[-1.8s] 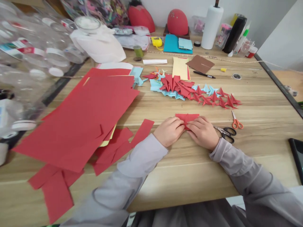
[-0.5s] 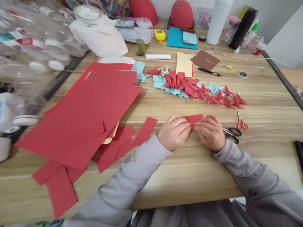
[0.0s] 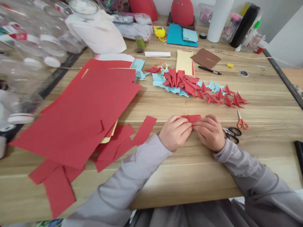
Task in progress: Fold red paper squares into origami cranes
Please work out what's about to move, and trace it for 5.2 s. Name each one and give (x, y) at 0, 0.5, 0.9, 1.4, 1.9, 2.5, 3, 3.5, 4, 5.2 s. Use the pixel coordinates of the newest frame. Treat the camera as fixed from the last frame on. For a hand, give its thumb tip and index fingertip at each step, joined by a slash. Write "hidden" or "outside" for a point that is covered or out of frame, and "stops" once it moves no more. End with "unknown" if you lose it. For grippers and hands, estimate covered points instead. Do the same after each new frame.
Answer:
small red origami paper square: (192, 119) (184, 118) (192, 123) (195, 121) (195, 122) (198, 127) (197, 120) (197, 122) (194, 123) (194, 124)
left hand: (192, 129)/(194, 129) (183, 126)/(188, 127) (189, 129)/(193, 130) (187, 117)/(184, 117) (187, 120)/(187, 118) (193, 130)/(194, 123) (192, 123)/(190, 123) (191, 121)/(191, 124) (197, 130)/(193, 128) (195, 126)/(193, 122)
right hand: (197, 128)/(193, 130) (205, 123)/(202, 126) (198, 129)/(193, 130) (198, 124)/(195, 117) (200, 123)/(197, 119) (201, 124)/(198, 121) (197, 124)/(195, 124) (194, 127)/(194, 125) (194, 129)/(193, 126) (193, 130)/(192, 128)

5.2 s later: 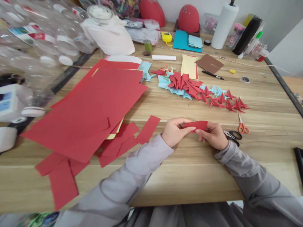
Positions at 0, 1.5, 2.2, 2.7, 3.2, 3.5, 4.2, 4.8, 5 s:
small red origami paper square: (196, 125) (196, 125) (199, 133) (199, 133) (198, 133) (201, 128) (199, 131) stops
left hand: (197, 127)/(195, 124) (192, 121)/(189, 115) (197, 131)/(196, 122) (196, 130)/(196, 125) (196, 128)/(194, 122) (198, 133)/(194, 115) (196, 128)/(197, 129) (195, 126)/(193, 128) (195, 126)/(192, 128)
right hand: (195, 132)/(194, 130) (197, 130)/(193, 126) (196, 130)/(197, 131) (196, 132)/(196, 132) (200, 126)/(196, 129) (204, 120)/(200, 124) (197, 129)/(196, 126) (200, 124)/(202, 128) (204, 122)/(203, 130)

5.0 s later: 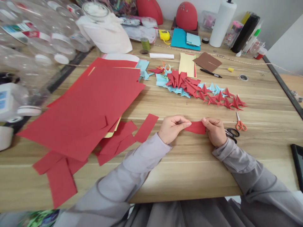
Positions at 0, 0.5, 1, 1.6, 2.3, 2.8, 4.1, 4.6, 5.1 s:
small red origami paper square: (196, 127) (199, 121) (195, 129) (192, 130) (191, 133) (191, 134) stops
left hand: (192, 123)/(190, 125) (190, 118)/(187, 120) (190, 123)/(194, 124) (190, 125)/(187, 126) (191, 123)/(193, 123) stops
right hand: (202, 119)/(201, 128) (207, 115)/(203, 118) (201, 119)/(197, 119) (199, 124)/(195, 121) (197, 128)/(193, 123) (196, 129)/(192, 123) (194, 127)/(192, 127) (193, 128)/(191, 127) (192, 129)/(192, 129)

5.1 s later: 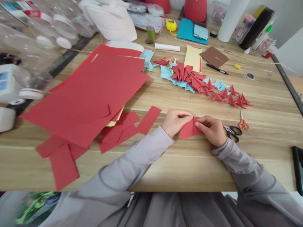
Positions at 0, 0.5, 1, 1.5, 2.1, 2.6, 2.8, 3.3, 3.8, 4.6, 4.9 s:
left hand: (193, 117)/(194, 117) (194, 116)/(195, 117) (196, 117)/(196, 119) (197, 116)/(195, 120) (199, 120)/(196, 121) (199, 122)/(196, 123) (199, 123)/(197, 125) (198, 121)/(193, 124) (195, 117)/(191, 120) (198, 122)/(197, 120) (198, 124)/(198, 116)
right hand: (195, 124)/(195, 124) (196, 124)/(195, 123) (195, 124)/(195, 123) (195, 122)/(196, 124) (195, 123)/(196, 125) (196, 124)/(197, 128) (196, 126)/(198, 131) (194, 125)/(199, 130) (197, 123)/(202, 129) (198, 123)/(199, 126) (197, 123)/(198, 126)

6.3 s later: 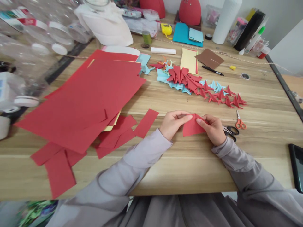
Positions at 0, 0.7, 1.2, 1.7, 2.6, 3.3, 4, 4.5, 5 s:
small red origami paper square: (193, 125) (195, 125) (196, 129) (195, 129) (196, 132) (196, 131) (196, 134) (195, 134) (194, 130)
left hand: (194, 117)/(192, 116) (193, 120)/(192, 114) (196, 123)/(200, 119) (198, 125)/(195, 120) (197, 127)/(196, 128) (196, 129)/(197, 123) (197, 130)/(195, 126) (197, 128)/(195, 130) (198, 125)/(195, 126)

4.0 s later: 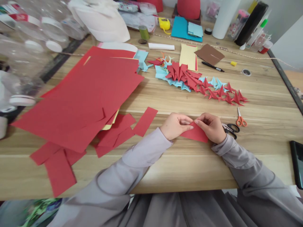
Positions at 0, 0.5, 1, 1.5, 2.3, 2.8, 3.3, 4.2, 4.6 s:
left hand: (197, 128)/(195, 124) (197, 125)/(195, 128) (198, 123)/(195, 124) (198, 123)/(194, 124) (197, 127)/(194, 129) (200, 128)/(193, 131) (202, 128)/(193, 130) (197, 125)/(190, 132) (193, 125)/(189, 131)
right hand: (194, 121)/(196, 124) (193, 122)/(197, 125) (196, 120)/(196, 124) (195, 122)/(199, 126) (193, 121)/(196, 124) (193, 121)/(197, 125) (195, 119)/(197, 125) (196, 120)/(200, 124) (198, 117)/(202, 122)

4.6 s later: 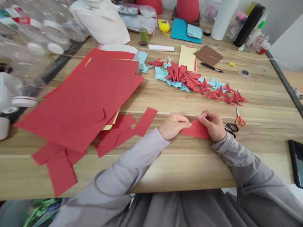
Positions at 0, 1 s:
left hand: (193, 125)/(188, 131) (193, 120)/(192, 122)

